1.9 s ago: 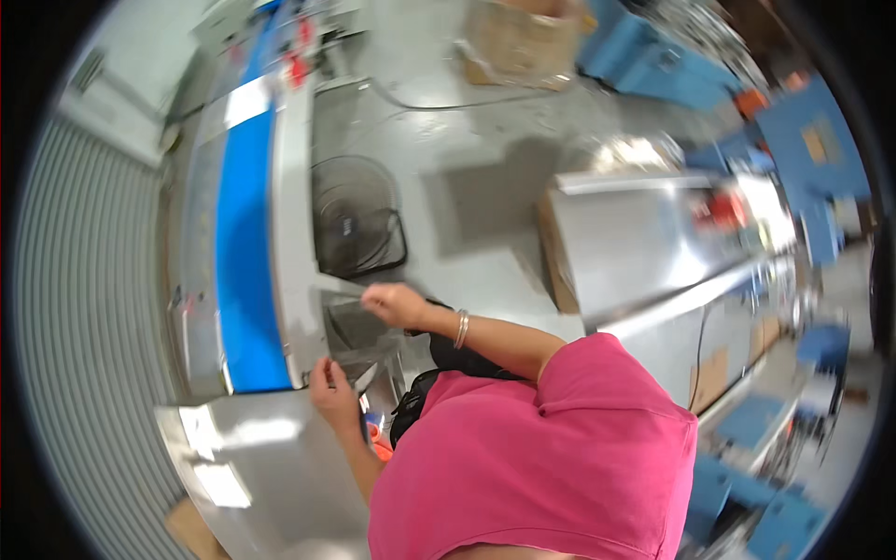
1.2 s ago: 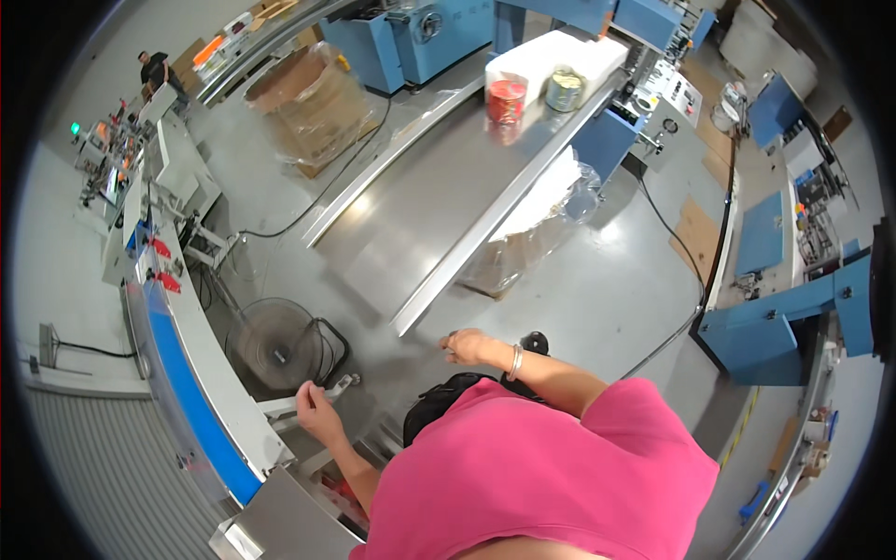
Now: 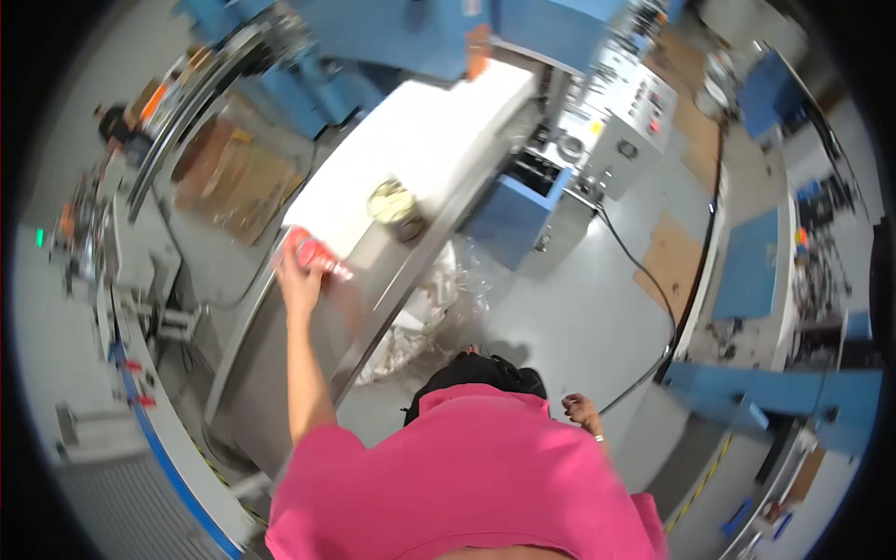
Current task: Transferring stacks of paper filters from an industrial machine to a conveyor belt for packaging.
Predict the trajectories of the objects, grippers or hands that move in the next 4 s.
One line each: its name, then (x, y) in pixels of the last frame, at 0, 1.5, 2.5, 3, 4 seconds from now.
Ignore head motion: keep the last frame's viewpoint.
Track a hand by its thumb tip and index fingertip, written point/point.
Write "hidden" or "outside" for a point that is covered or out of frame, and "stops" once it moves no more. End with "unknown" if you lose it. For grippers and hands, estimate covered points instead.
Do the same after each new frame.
left hand: (313, 267)/(292, 239) (587, 278)/(571, 292) (633, 312)/(620, 330) (631, 308)/(618, 324) (629, 355)/(622, 351)
right hand: (562, 402)/(564, 402) (644, 303)/(649, 310) (665, 292)/(664, 281) (669, 288)/(668, 284) (672, 290)/(669, 292)

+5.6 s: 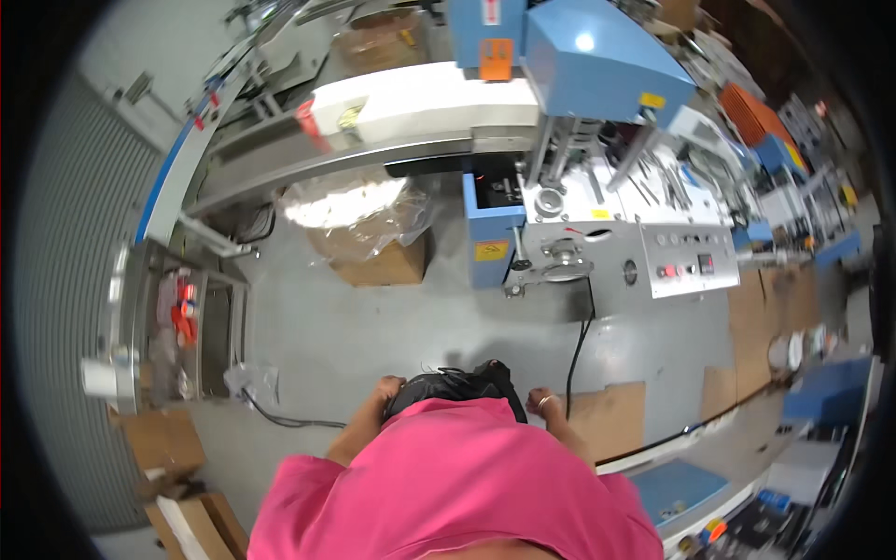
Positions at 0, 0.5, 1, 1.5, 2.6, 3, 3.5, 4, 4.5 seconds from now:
left hand: (404, 390)/(404, 386) (384, 409)/(388, 405) (469, 386)/(460, 390) (495, 382)/(483, 385) (472, 384)/(468, 386) (404, 372)/(404, 371) (340, 382)/(336, 380) (329, 336)/(326, 335) (256, 308)/(261, 314)
right hand: (528, 405)/(529, 401) (499, 395)/(498, 394) (524, 411)/(523, 411) (540, 407)/(539, 407) (550, 429)/(547, 431) (520, 430)/(520, 432) (488, 374)/(490, 374) (399, 301)/(400, 303) (395, 350)/(401, 348)

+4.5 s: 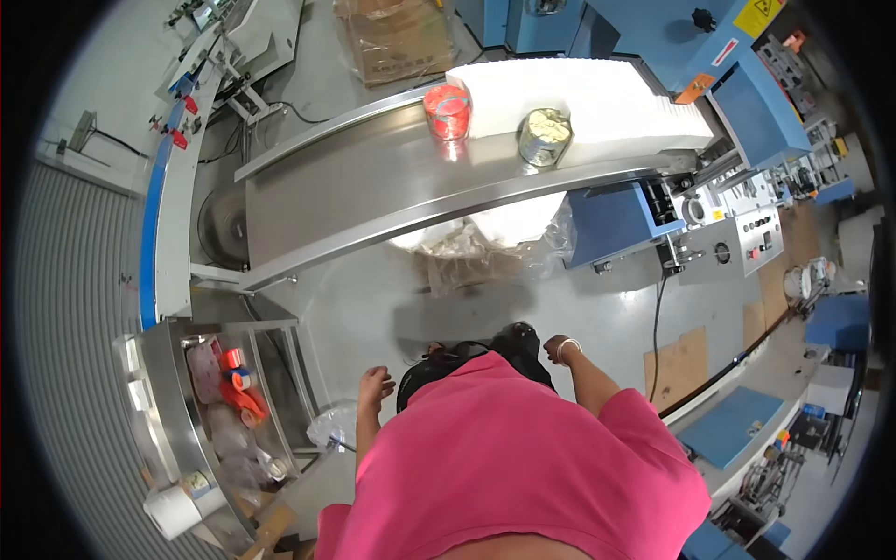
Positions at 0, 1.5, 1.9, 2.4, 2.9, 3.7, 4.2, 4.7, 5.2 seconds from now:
long row of white paper filters: (539, 81) (535, 93) (531, 104) (529, 106) (526, 106) (533, 103) (527, 104) (400, 122) (394, 137)
left hand: (384, 367)/(386, 369) (436, 91)/(451, 107) (440, 90)/(446, 103) (442, 94)/(440, 109) (440, 96)/(439, 109) (459, 97)/(441, 105) (461, 95)/(442, 103) (332, 129)/(341, 138) (330, 141)/(330, 140)
right hand: (543, 358)/(545, 353) (619, 105)/(617, 105) (620, 75)/(621, 74) (618, 73)/(619, 74) (616, 75)/(617, 76) (608, 78)/(612, 82) (585, 78)/(604, 90) (463, 90)/(486, 90) (472, 108)/(500, 116)

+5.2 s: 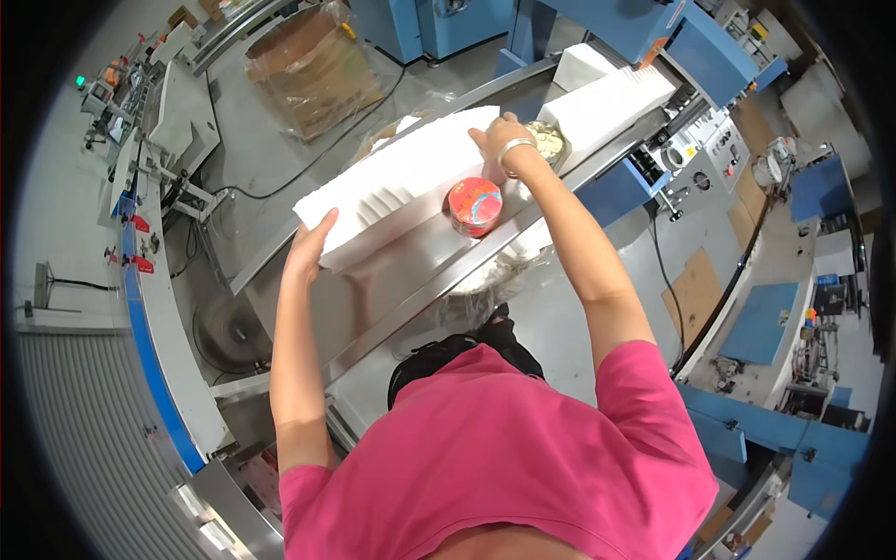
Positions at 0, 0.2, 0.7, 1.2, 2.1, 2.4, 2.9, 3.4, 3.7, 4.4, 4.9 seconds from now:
red can: (475, 206) (471, 208) (498, 122) (552, 80) (551, 83) (551, 83) (551, 83) hidden hidden hidden hidden
long row of white paper filters: (396, 185) (396, 186) (396, 193) (409, 188) (342, 271) (362, 260) (354, 273) (251, 334) (228, 476) (273, 544) (255, 539)
left hand: (333, 211)/(325, 208) (335, 210)/(323, 208) (328, 223)/(311, 221) (323, 225)/(311, 227) (265, 311)/(262, 304) (289, 305)/(286, 301) (312, 306)/(312, 293) (238, 396)/(241, 383) (245, 517)/(237, 511) outside outside
right hand: (469, 133)/(493, 132) (463, 166)/(494, 146) (493, 157)/(500, 96) (544, 70)/(553, 65) (417, 187)/(434, 187) (433, 183)/(443, 188) (402, 244)/(405, 216) (296, 266)/(291, 232) (213, 424)/(204, 408) (237, 517)/(230, 507) (223, 508)/(216, 500)

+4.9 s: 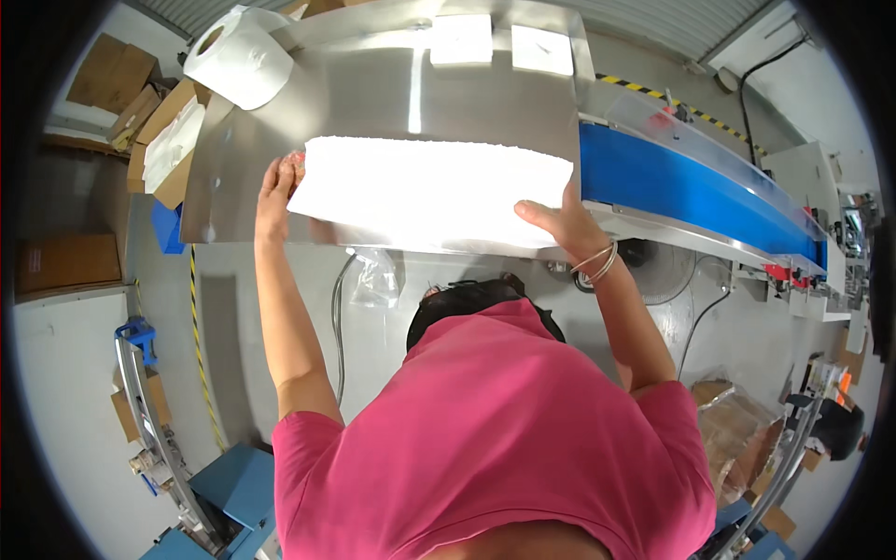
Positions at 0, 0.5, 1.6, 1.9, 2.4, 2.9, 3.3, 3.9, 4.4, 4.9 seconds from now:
long row of white paper filters: (431, 189) (452, 187) (459, 182) (450, 181) (446, 181) (443, 177) (437, 182) (430, 182) (418, 177) (417, 180)
small white filter stack: hidden hidden (666, 174) (808, 219) (808, 219) (808, 219) (808, 219) hidden hidden hidden
small white filter stack: hidden hidden hidden (692, 182) (669, 170) (817, 227) stops
small white filter stack: hidden hidden hidden hidden hidden (619, 185) (678, 178) (786, 225) stops
small white filter stack: hidden hidden hidden hidden hidden hidden hidden (615, 174) (719, 194) (719, 194)
small white filter stack: hidden hidden hidden hidden hidden hidden hidden hidden (540, 189) (642, 165)
left hand: (283, 164)/(279, 161) (578, 240)/(555, 183) (543, 225)/(546, 194) (542, 228)/(551, 205) (529, 219)/(532, 193) (529, 220)/(533, 193) (516, 217)/(520, 194) (499, 213)/(495, 186) (503, 217)/(512, 197) (486, 209)/(487, 186)
right hand: (520, 205)/(534, 160) (579, 202)/(561, 182) (665, 161)/(674, 164) (598, 196)/(598, 159) (665, 165)/(675, 166) (568, 195)/(559, 168) (665, 169)/(688, 159) (627, 161)/(633, 165) (540, 203)/(531, 163) (651, 158)/(663, 160)

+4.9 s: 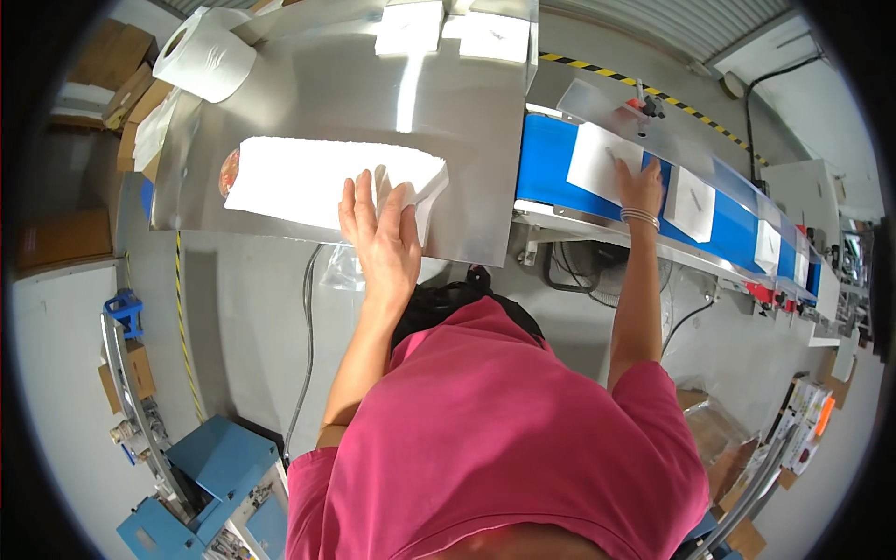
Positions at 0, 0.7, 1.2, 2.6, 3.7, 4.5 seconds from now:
long row of white paper filters: (332, 183) (325, 181) (317, 176) (309, 180) (293, 177) (300, 176)
small white filter stack: (605, 164) (698, 202) (698, 202) (698, 202) hidden hidden
small white filter stack: hidden (555, 164) (787, 247) (787, 247) (787, 247) hidden
small white filter stack: hidden hidden (431, 185) (720, 215) stops
small white filter stack: hidden hidden hidden (605, 162) (780, 243) (780, 243)
small white filter stack: hidden hidden hidden hidden (394, 178) (632, 179)
left hand: (404, 211)/(402, 187) (395, 210)/(388, 185) (401, 211)/(401, 189) (371, 206)/(371, 184) (360, 209)/(365, 189) (348, 205)/(348, 183)
right hand: (615, 157)/(632, 160) (574, 151)/(586, 159) (449, 198)/(440, 154) (614, 156)/(636, 156) (461, 186)/(466, 140) (576, 150)/(607, 133)

